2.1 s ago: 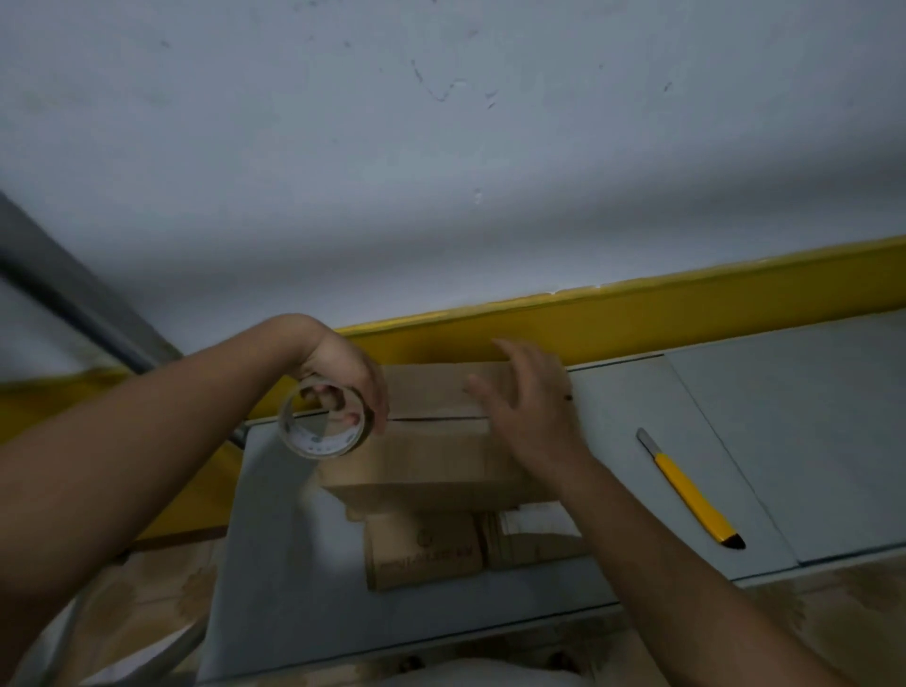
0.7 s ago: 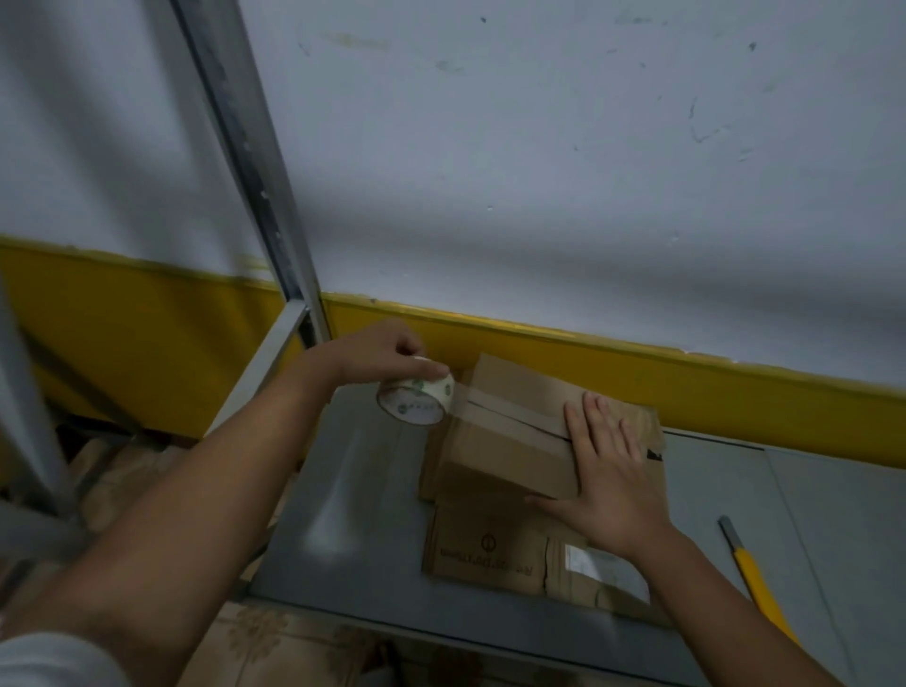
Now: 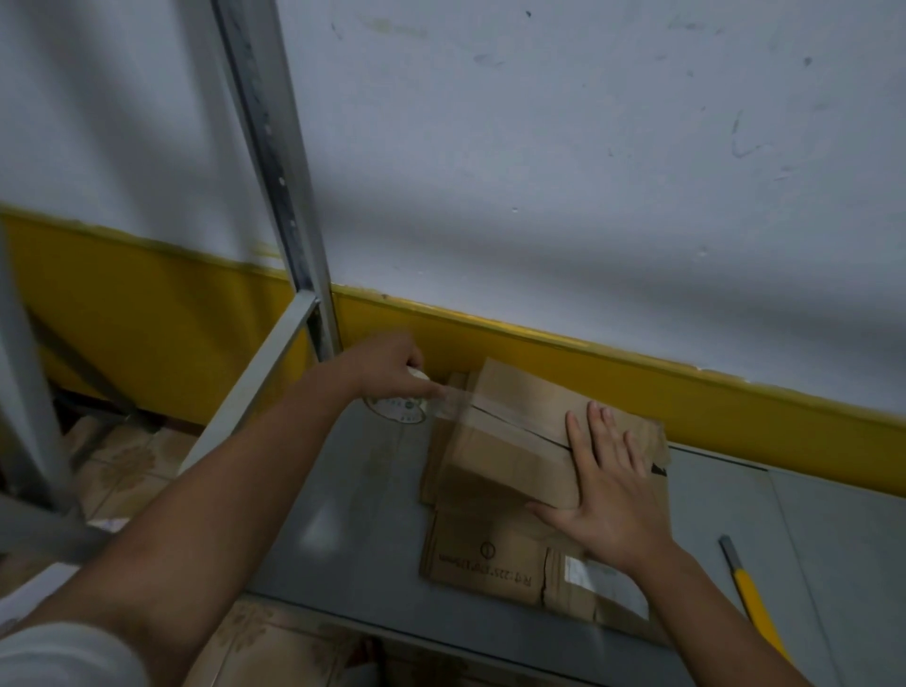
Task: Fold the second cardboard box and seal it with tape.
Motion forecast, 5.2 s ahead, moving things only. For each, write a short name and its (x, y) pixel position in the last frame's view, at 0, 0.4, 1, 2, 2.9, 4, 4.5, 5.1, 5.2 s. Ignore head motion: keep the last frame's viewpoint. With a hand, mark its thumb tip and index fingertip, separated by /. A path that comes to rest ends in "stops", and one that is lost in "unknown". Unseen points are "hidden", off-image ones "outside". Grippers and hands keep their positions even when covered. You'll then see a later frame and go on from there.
brown cardboard box: (545, 450) (545, 454) (594, 442) (595, 443) (608, 446) (626, 457) stops
roll of clear tape: (399, 397) (422, 435) (530, 541) (508, 546) (532, 561) (555, 585) (548, 583) (558, 591) (557, 590)
yellow utility knife: (750, 598) (750, 598) (750, 598) (750, 598) (750, 598) (767, 552) (650, 585) (638, 565) (634, 560)
left hand: (450, 391)/(401, 384) (465, 418)/(424, 429) (543, 489)/(527, 525) (534, 514)/(529, 513) (558, 524)/(552, 494) (585, 543)/(579, 534) (576, 549)/(575, 561) (580, 537)/(598, 563) (578, 535)/(594, 560)
right hand: (529, 497)/(577, 411) (540, 509)/(576, 411) (647, 490)/(620, 410) (583, 454)/(609, 406) (641, 455)/(649, 417) (776, 608)/(762, 605) (671, 609)/(654, 591) (662, 582)/(670, 607) (655, 570)/(663, 598)

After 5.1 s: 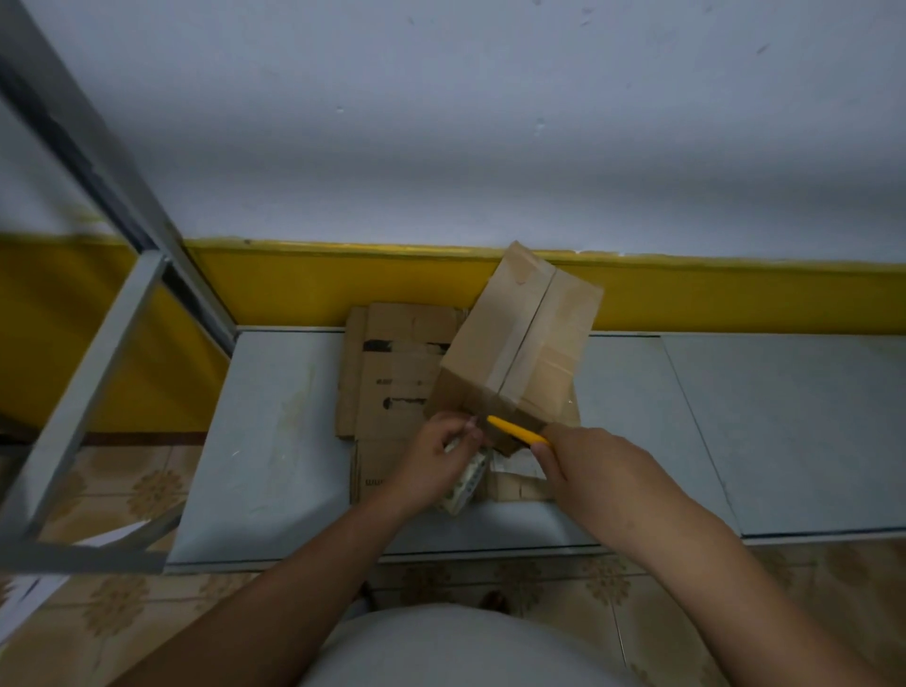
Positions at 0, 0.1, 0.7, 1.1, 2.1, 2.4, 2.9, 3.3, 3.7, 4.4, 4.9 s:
roll of clear tape: (463, 476) (463, 476) (460, 478) (438, 470) (364, 385) (365, 388) (360, 393) (361, 392) (364, 391) stops
yellow utility knife: (518, 432) (514, 428) (559, 470) (628, 471) (605, 424) (655, 456) stops
left hand: (478, 425)/(493, 442) (477, 425)/(491, 441) (474, 434)/(487, 445) (455, 435)/(463, 441) (393, 412)/(405, 396) (393, 414)/(412, 396) (391, 418)/(417, 395) (384, 423)/(418, 382) (393, 383)/(409, 354) (486, 403)/(501, 372) (426, 401)/(428, 327)
right hand: (535, 438)/(548, 459) (529, 431)/(542, 453) (579, 480)/(594, 505) (643, 504)/(642, 500) (597, 434)/(604, 427) (600, 375)/(598, 358) (537, 371)/(534, 357) (530, 373)/(530, 355) (513, 389)/(526, 360) (493, 408)/(511, 372) (502, 419)/(512, 373)

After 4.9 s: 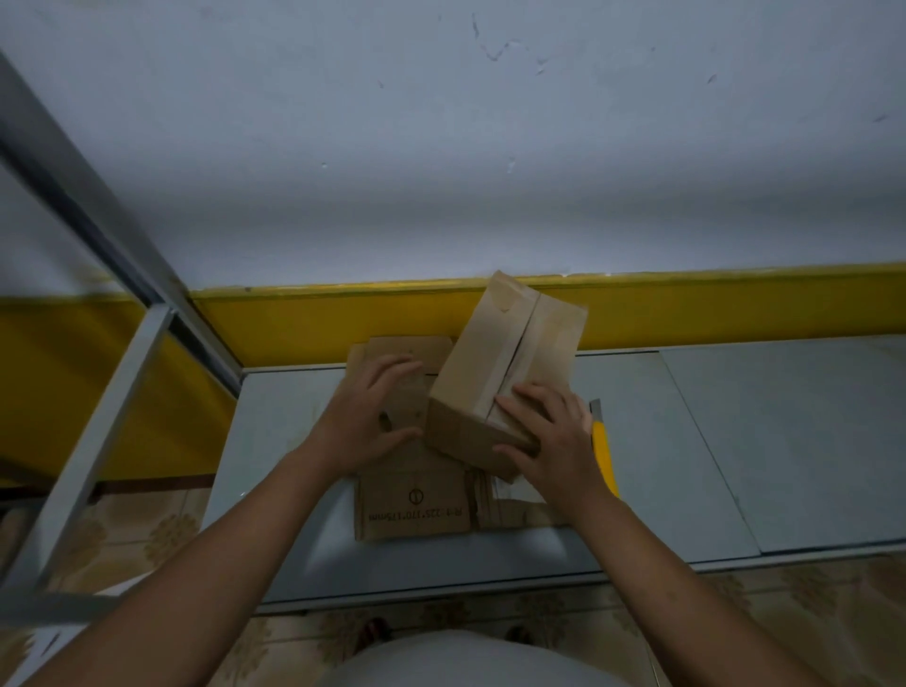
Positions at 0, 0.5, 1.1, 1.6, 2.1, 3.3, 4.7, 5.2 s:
roll of clear tape: (363, 426) (363, 426) (353, 413) (415, 380) (450, 396) (448, 424) (446, 438) (443, 436)
left hand: (421, 432)/(419, 359) (442, 465)/(444, 409) (360, 439)/(361, 432) (426, 428)/(427, 418) (451, 445)/(448, 436) (450, 399)/(438, 418) (467, 433)/(454, 436) (465, 419)/(450, 444)
right hand: (497, 446)/(504, 399) (528, 438)/(513, 396) (496, 432)/(507, 385) (456, 399)/(461, 348) (494, 406)/(491, 368) (491, 394)/(496, 408) (500, 424)/(490, 429) (522, 410)/(509, 416)

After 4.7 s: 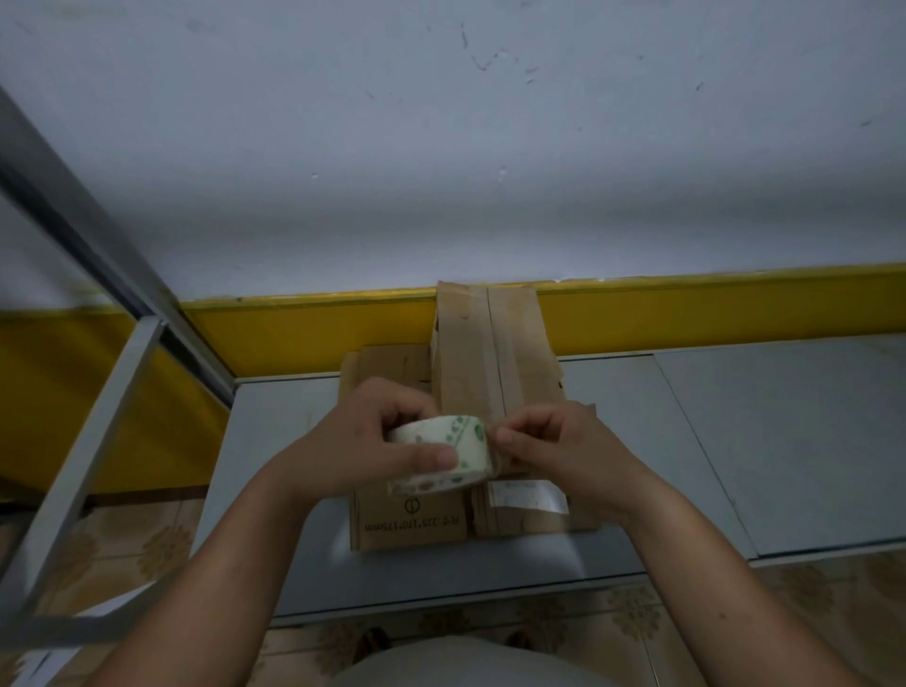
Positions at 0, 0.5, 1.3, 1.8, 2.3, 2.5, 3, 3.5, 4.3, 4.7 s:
brown cardboard box: (495, 377) (495, 377) (495, 377) (495, 377) (495, 377) (495, 377) (495, 377) (508, 386) (518, 379) (514, 381)
roll of clear tape: (440, 453) (437, 450) (378, 448) (386, 445) (394, 446) (395, 447) (400, 458) (410, 459) (485, 487) (498, 499)
left hand: (462, 446)/(448, 449) (459, 431)/(445, 457) (444, 428)/(373, 438) (451, 423)/(397, 432) (458, 419)/(406, 429) (460, 423)/(406, 431) (460, 438)/(397, 438) (462, 433)/(408, 439) (523, 442)/(478, 482) (512, 456)/(488, 497)
right hand: (495, 435)/(485, 439) (517, 420)/(504, 426) (566, 405)/(560, 412) (564, 411)/(562, 420) (570, 410)/(569, 421) (568, 413)/(568, 420) (568, 430)/(569, 436) (566, 423)/(561, 445) (612, 381)/(583, 392) (583, 394)/(583, 395)

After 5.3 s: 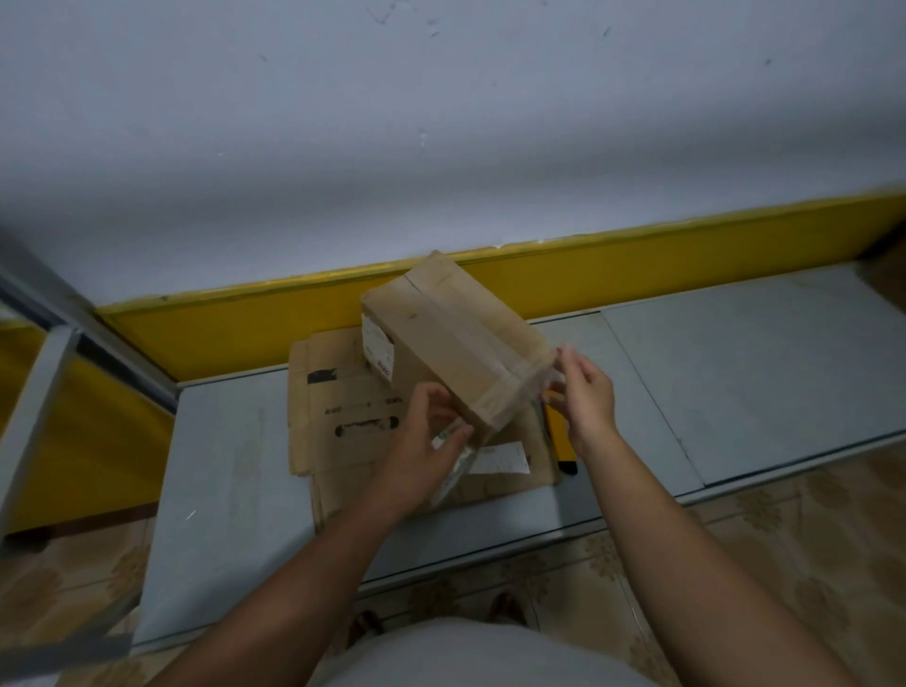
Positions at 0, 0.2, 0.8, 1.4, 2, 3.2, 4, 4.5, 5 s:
roll of clear tape: (449, 469) (453, 468) (455, 470) (449, 474) (441, 478) hidden (374, 458) (382, 458) (382, 459)
yellow utility knife: (559, 432) (555, 413) (582, 422) (525, 458) (504, 461) (573, 435) (567, 446) stops
left hand: (473, 428)/(458, 401) (473, 424)/(458, 400) (473, 424)/(460, 402) (475, 427)/(458, 403) (474, 427)/(463, 399) (425, 431)/(424, 395) (403, 481)/(416, 465) (416, 491)/(433, 465) (407, 506)/(427, 483)
right hand: (562, 350)/(549, 363) (539, 431)/(575, 425) (588, 449)/(591, 458) (532, 485)/(531, 500) (535, 486)/(541, 506) (575, 466)/(585, 464) (570, 396)/(566, 388) (483, 407)/(495, 369) (476, 424)/(482, 388)

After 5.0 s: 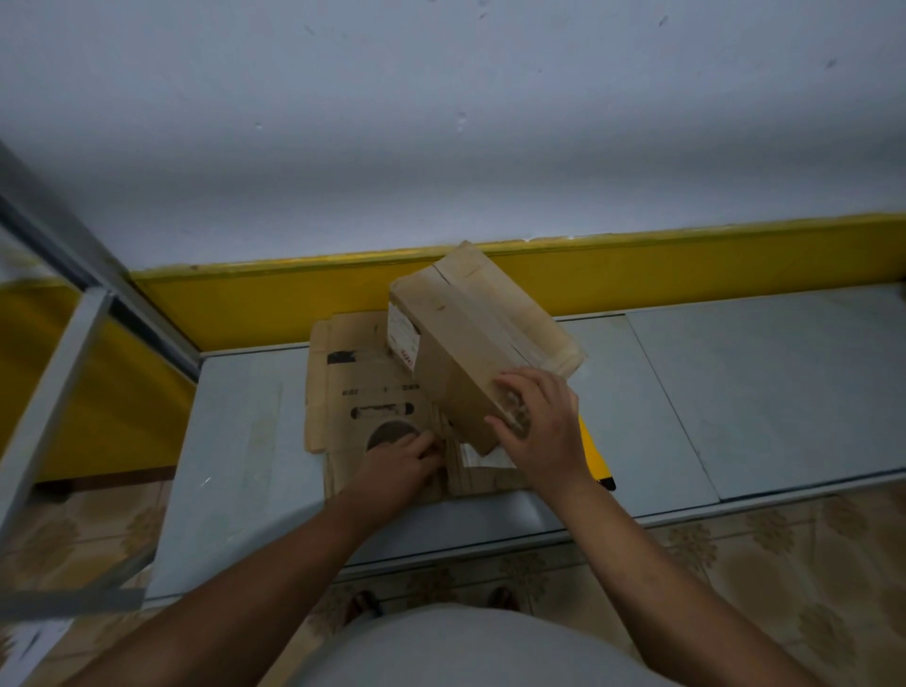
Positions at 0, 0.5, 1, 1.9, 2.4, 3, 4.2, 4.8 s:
brown cardboard box: (481, 344) (480, 345) (479, 345) (503, 346) (501, 349) stops
roll of clear tape: (394, 443) (398, 443) (400, 442) (411, 452) (411, 452) (411, 452) (411, 452) hidden
left hand: (415, 492)/(436, 472) (426, 480)/(449, 455) (431, 474)/(458, 440) (492, 406)/(459, 361) (469, 404)/(450, 395) (455, 412)/(443, 413) (443, 406)/(437, 401) (470, 372)/(449, 339)
right hand: (491, 417)/(501, 382) (482, 421)/(499, 377) (551, 395)/(550, 328) (559, 397)/(577, 362) (562, 414)/(576, 392) (577, 415)/(568, 403) (544, 422)/(558, 390) (551, 389)/(560, 366)

